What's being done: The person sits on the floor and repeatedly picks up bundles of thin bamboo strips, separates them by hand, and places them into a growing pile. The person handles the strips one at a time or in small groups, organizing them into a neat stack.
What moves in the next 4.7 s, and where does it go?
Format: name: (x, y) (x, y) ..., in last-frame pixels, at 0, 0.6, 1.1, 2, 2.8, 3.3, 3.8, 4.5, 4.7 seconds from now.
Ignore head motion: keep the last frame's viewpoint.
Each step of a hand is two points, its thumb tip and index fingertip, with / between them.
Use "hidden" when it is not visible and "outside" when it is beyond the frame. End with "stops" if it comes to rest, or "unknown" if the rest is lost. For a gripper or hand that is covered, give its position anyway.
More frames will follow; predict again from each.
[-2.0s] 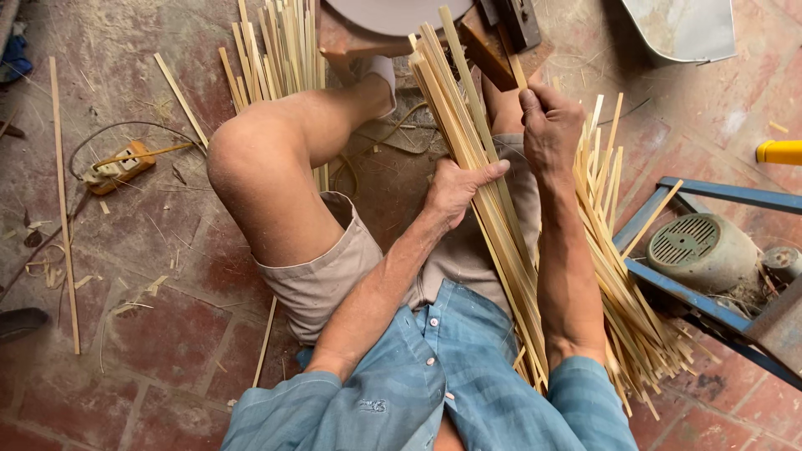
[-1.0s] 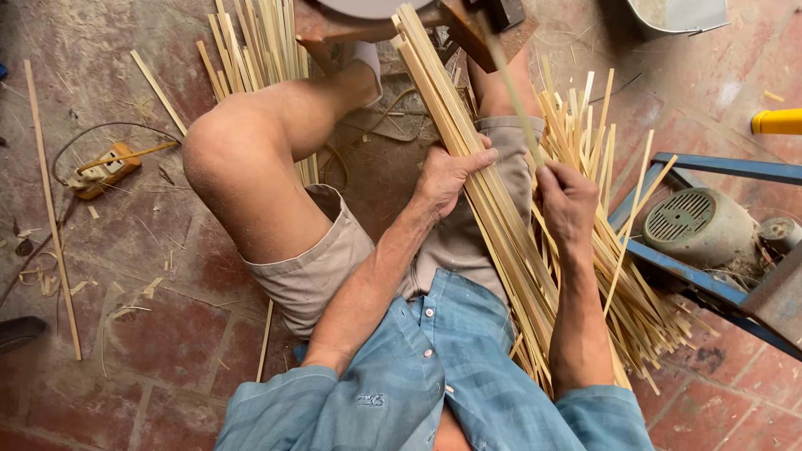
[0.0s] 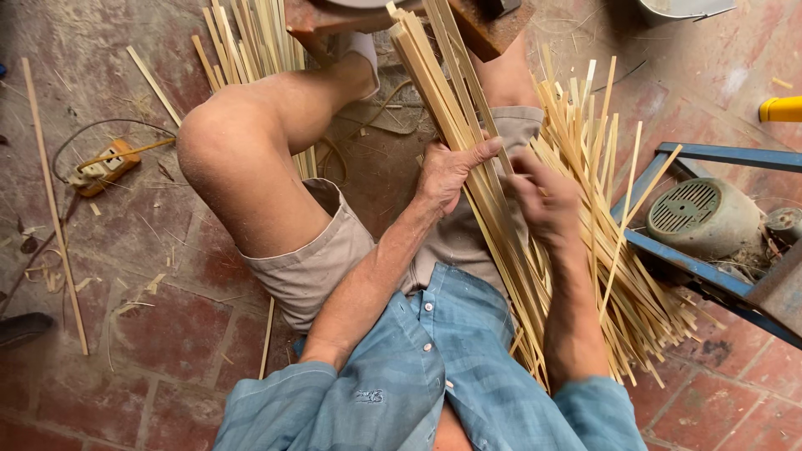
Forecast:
thin bamboo strip: (508, 169) (546, 172) (575, 217) hidden hidden hidden hidden hidden hidden
thin bamboo strip: hidden hidden hidden hidden (518, 176) (558, 183) (571, 204) hidden hidden
thin bamboo strip: hidden hidden hidden hidden hidden hidden hidden (565, 210) (556, 176)
right hand: (525, 181)/(530, 162) (503, 87)/(510, 81) (554, 174)/(560, 167) (515, 88)/(518, 83) (517, 179)/(521, 167) (515, 95)/(522, 91) (545, 152)/(552, 154) (528, 132)/(534, 120) (512, 76)/(519, 76)

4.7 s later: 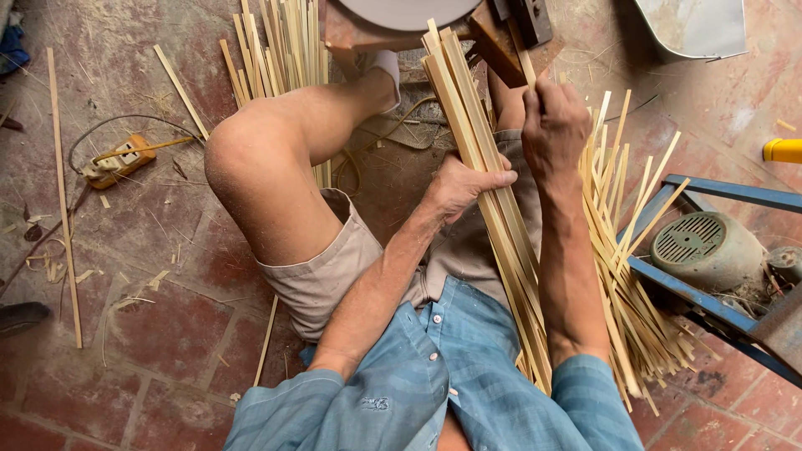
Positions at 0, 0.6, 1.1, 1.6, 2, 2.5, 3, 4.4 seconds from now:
thin bamboo strip: (568, 194) (600, 249) hidden hidden hidden hidden hidden hidden
thin bamboo strip: hidden hidden (581, 238) (566, 190) hidden hidden hidden hidden
thin bamboo strip: hidden hidden hidden hidden (511, 189) (566, 205) (569, 213) hidden
left hand: (510, 175)/(504, 167) (504, 160)/(500, 152) (504, 162)/(500, 158) (507, 161)/(495, 157) (506, 161)/(498, 161) (512, 182)/(509, 168) (507, 160)/(500, 163) (509, 164)/(504, 161)
right hand: (528, 91)/(536, 91) (575, 206)/(593, 201) (549, 166)/(557, 150) (529, 102)/(536, 110) (524, 201)/(535, 183) (535, 120)/(541, 115) (562, 181)/(570, 177) (569, 207)/(588, 192)

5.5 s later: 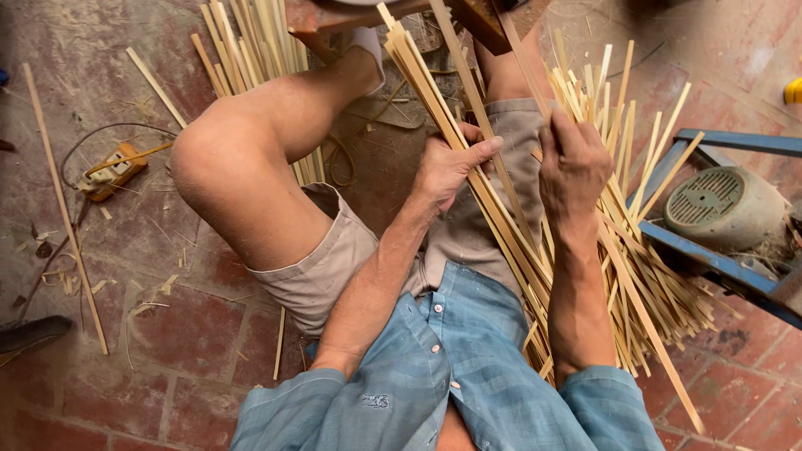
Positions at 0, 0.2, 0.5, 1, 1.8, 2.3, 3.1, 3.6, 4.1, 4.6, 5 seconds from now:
bundle of bamboo strips: (484, 190) (481, 188) (479, 187) (481, 194) (482, 185) (485, 189) (476, 192) (477, 197) (472, 193) (467, 186) (468, 183)
thin bamboo strip: (599, 225) (579, 190) (565, 163) hidden hidden hidden hidden hidden hidden hidden hidden
thin bamboo strip: hidden hidden hidden (518, 168) (562, 171) hidden hidden hidden hidden hidden hidden
thin bamboo strip: hidden hidden hidden hidden hidden (508, 170) (565, 179) (597, 238) hidden hidden hidden
thin bamboo strip: hidden hidden hidden hidden hidden hidden hidden hidden (560, 189) (556, 169) (553, 148)
left hand: (494, 144)/(489, 145) (494, 142)/(489, 144) (495, 143)/(490, 144) (499, 145)/(496, 147) (491, 140)/(488, 138) (496, 143)/(494, 138) (490, 146)/(485, 145) (488, 144)/(483, 142) (478, 133)/(481, 141) stops
right hand: (540, 123)/(549, 109) (518, 70)/(524, 63) (513, 59)/(520, 67) (523, 178)/(536, 150) (510, 42)/(513, 59) (525, 188)/(534, 169) (503, 56)/(512, 64) (561, 171)/(582, 168) (546, 161)/(553, 153) (517, 87)/(525, 86) (515, 68)/(522, 84)

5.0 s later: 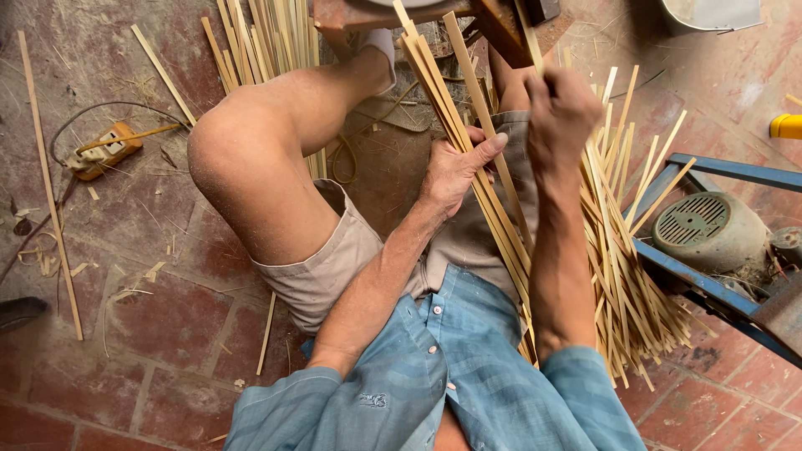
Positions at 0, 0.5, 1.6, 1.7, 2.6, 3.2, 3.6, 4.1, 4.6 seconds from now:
bundle of bamboo strips: (484, 190) (489, 201) (500, 205) (504, 210) (498, 198) stops
thin bamboo strip: hidden (540, 201) (605, 260) hidden hidden hidden hidden hidden hidden
thin bamboo strip: hidden hidden hidden hidden hidden (558, 206) (574, 200) (575, 183) (596, 222)
left hand: (499, 140)/(497, 147) (501, 140)/(503, 155) (507, 149)/(504, 149) (509, 151)/(507, 152) (506, 153)/(505, 151) (500, 145)/(502, 145) (506, 161)/(508, 155) (507, 161)/(509, 153) (504, 155)/(505, 151)
right hand: (538, 83)/(543, 98) (533, 181)/(538, 159) (587, 206)/(599, 196) (551, 210)/(570, 190) (547, 83)/(562, 61) (543, 176)/(538, 173) (562, 160)/(556, 163) (539, 55)/(554, 27) (574, 158)/(578, 144)

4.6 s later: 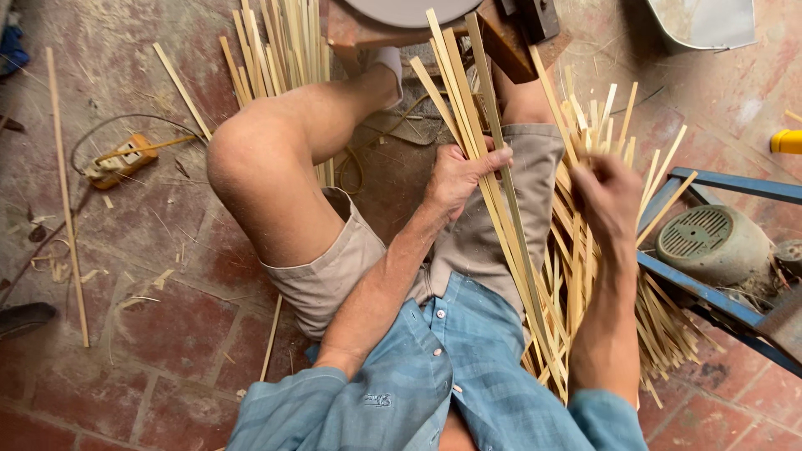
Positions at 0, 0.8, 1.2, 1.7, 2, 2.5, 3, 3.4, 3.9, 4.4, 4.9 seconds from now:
thin bamboo strip: hidden hidden hidden (535, 192) (590, 220) (585, 203) hidden hidden hidden hidden hidden
thin bamboo strip: hidden hidden hidden hidden hidden hidden (547, 202) (576, 204) (583, 209) hidden hidden
thin bamboo strip: hidden hidden hidden hidden hidden hidden hidden hidden hidden (565, 211) (598, 209)
left hand: (504, 155)/(505, 152) (508, 170)/(508, 160) (506, 163)/(505, 162) (510, 161)/(510, 158) (509, 160)/(512, 156) (514, 160)/(509, 166) (516, 161)/(515, 166) (503, 149)/(494, 142) (505, 145)/(503, 145) (503, 148)/(507, 143) (511, 151)/(513, 146)
right hand: (572, 157)/(576, 145) (544, 92)/(536, 80) (552, 112)/(546, 134) (535, 191)/(534, 188) (553, 122)/(546, 114) (549, 92)/(543, 113) (541, 193)/(549, 172) (544, 105)/(544, 100) (555, 130)/(560, 152) (548, 182)/(554, 166) (534, 67)/(543, 79)

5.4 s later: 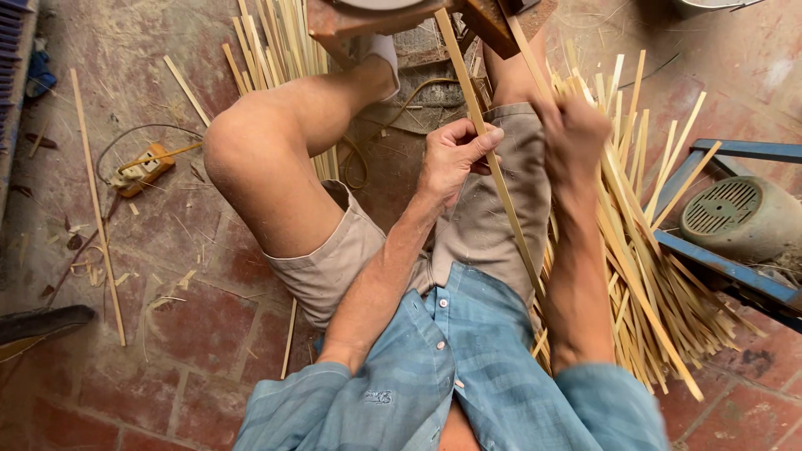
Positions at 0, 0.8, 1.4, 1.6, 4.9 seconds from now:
thin bamboo strip: hidden (565, 156) (576, 182) hidden hidden
bundle of bamboo strips: hidden hidden (269, 141) (300, 160) (391, 234)
left hand: (495, 135)/(496, 134) (154, 185)/(153, 178) (291, 183)/(255, 191) (321, 194)/(295, 194) (399, 348)/(392, 308)
right hand: (539, 92)/(553, 116) (535, 77)/(529, 83) (563, 154)/(563, 159) (581, 198)/(579, 192) (389, 214)/(384, 184)

